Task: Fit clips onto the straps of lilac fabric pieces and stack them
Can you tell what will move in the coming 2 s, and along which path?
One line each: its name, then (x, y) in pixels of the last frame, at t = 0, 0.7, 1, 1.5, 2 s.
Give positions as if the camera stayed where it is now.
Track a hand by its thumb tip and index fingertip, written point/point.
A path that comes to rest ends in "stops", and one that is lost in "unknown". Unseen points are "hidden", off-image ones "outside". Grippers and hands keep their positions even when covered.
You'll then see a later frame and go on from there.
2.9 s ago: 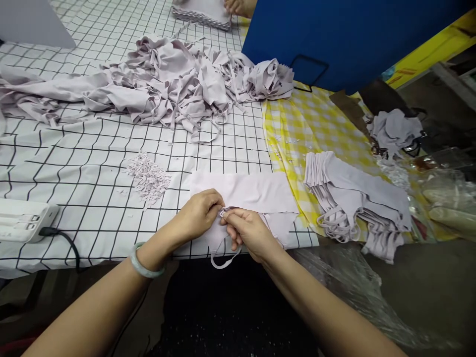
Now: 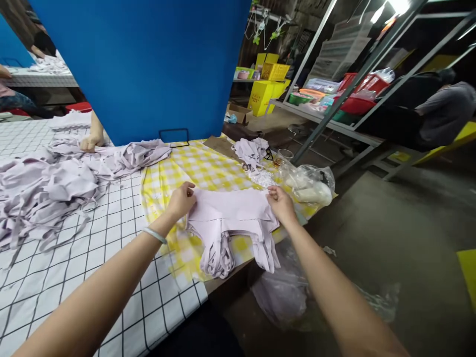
lilac fabric piece with straps: hidden hidden (42, 195) (106, 342) outside
left hand: (197, 200)/(197, 189) (127, 262)/(132, 235) (15, 322)/(30, 292) (81, 335)/(93, 328) outside
right hand: (265, 194)/(265, 189) (114, 204)/(117, 205) (61, 202)/(62, 203) (141, 356)/outside (102, 299)/(114, 279)

